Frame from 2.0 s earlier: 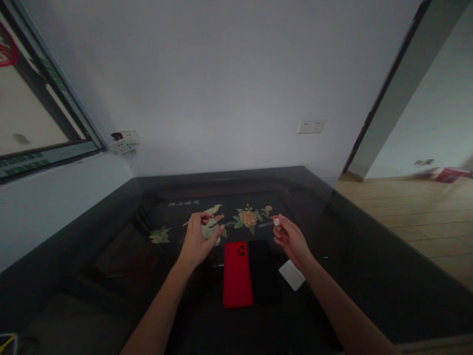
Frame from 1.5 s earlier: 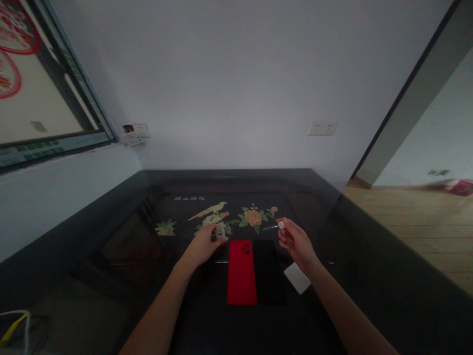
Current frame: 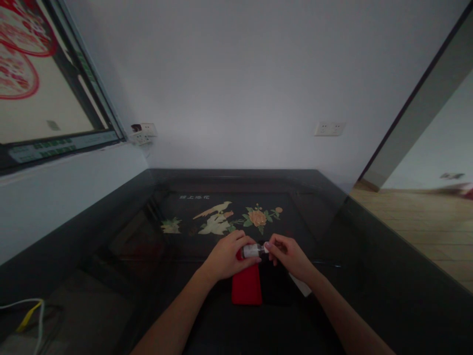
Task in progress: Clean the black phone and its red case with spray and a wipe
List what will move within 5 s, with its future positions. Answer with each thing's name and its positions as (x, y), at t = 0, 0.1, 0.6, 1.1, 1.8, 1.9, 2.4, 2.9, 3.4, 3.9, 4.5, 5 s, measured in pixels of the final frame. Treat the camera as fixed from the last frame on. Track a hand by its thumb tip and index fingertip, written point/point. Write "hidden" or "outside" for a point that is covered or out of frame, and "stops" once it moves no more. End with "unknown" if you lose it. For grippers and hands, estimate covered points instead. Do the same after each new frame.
small clear spray bottle: (252, 250) (252, 250) (251, 250) (249, 248) (250, 250) (251, 250) (251, 249) (250, 248) (229, 230) (219, 228) stops
white spray nozzle with tube: (267, 248) (267, 248) (268, 247) (266, 245) (266, 246) (266, 247) (267, 244) (265, 243) (232, 219) (219, 220) stops
white wipe: (302, 286) (302, 286) (302, 286) (302, 286) (302, 286) (302, 286) (302, 286) (302, 286) (302, 286) (302, 286) (302, 286) (306, 277)
left hand: (260, 262)/(256, 248) (260, 262)/(257, 248) (259, 260)/(256, 249) (257, 257)/(254, 249) (258, 258)/(255, 250) (259, 259)/(256, 250) (259, 258)/(254, 252) (258, 257)/(255, 247) (233, 229)/(230, 227) (221, 229)/(218, 226) (232, 231)/(222, 240) (235, 251)/(232, 256)
right hand: (265, 245)/(269, 253) (267, 242)/(268, 254) (264, 247)/(265, 252) (264, 248)/(261, 243) (264, 249)/(262, 246) (263, 249)/(263, 247) (263, 249)/(263, 247) (262, 247)/(262, 246) (273, 236)/(271, 237) (278, 241)/(280, 246) (286, 257)/(287, 253) (309, 273)/(304, 263)

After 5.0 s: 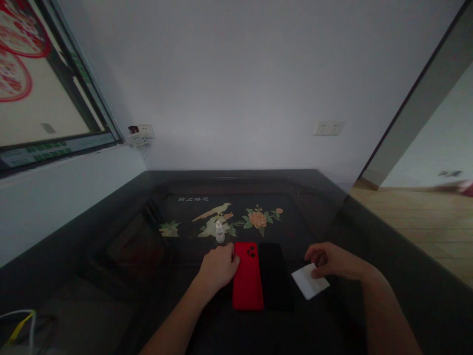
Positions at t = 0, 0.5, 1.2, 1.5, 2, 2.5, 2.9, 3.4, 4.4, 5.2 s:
red phone case: (248, 276) (256, 268) (249, 263) (250, 269) (250, 265) (243, 272) (237, 271) (246, 273) (249, 271) (250, 270)
white wipe: (310, 281) (284, 224) (251, 314) (269, 230) (250, 307) (272, 242) (273, 235) (250, 252) (264, 245) (269, 292)
left hand: (235, 254)/(232, 260) (248, 243)/(244, 234) (246, 241)/(243, 231) (247, 242)/(245, 234) (246, 241)/(244, 233) (244, 238)/(248, 235) (255, 242)/(261, 249) (243, 234)/(265, 247) (245, 234)/(264, 246) (242, 232)/(257, 246)
right hand: (312, 275)/(306, 265) (287, 228)/(287, 231) (266, 291)/(263, 285) (278, 232)/(279, 229) (266, 306)/(259, 298) (276, 236)/(276, 234) (279, 230)/(282, 232) (261, 258)/(262, 259) (265, 248)/(266, 249) (270, 275)/(270, 270)

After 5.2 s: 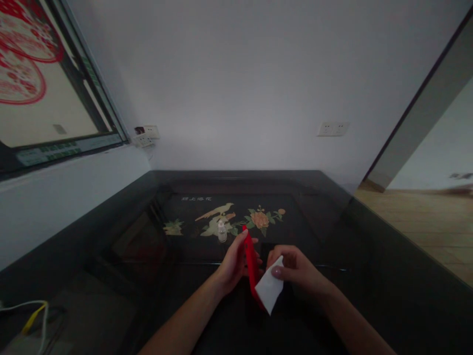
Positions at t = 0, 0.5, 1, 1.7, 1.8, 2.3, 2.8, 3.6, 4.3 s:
red phone case: (252, 267) (254, 264) (247, 268) (246, 279) (247, 280) (255, 276) stops
black phone: (279, 280) (279, 280) (279, 280) (279, 280) (279, 280) (279, 280) (279, 280) (279, 280) (276, 268)
white wipe: (271, 286) (269, 242) (270, 241) (270, 244) (270, 244) (273, 241) (282, 235) (291, 230) (295, 229)
left hand: (245, 232)/(259, 246) (245, 232)/(256, 247) (247, 233)/(246, 244) (253, 250)/(246, 244) (254, 251)/(247, 244) (254, 250)/(250, 243) (263, 249)/(256, 240) (300, 271)/(276, 248) (285, 269)/(268, 233)
right hand: (272, 274)/(272, 270) (274, 242)/(276, 242) (274, 242)/(277, 243) (273, 241)/(276, 243) (273, 241)/(276, 243) (276, 238)/(279, 240) (283, 231)/(287, 234) (294, 226)/(295, 228) (298, 223)/(299, 226)

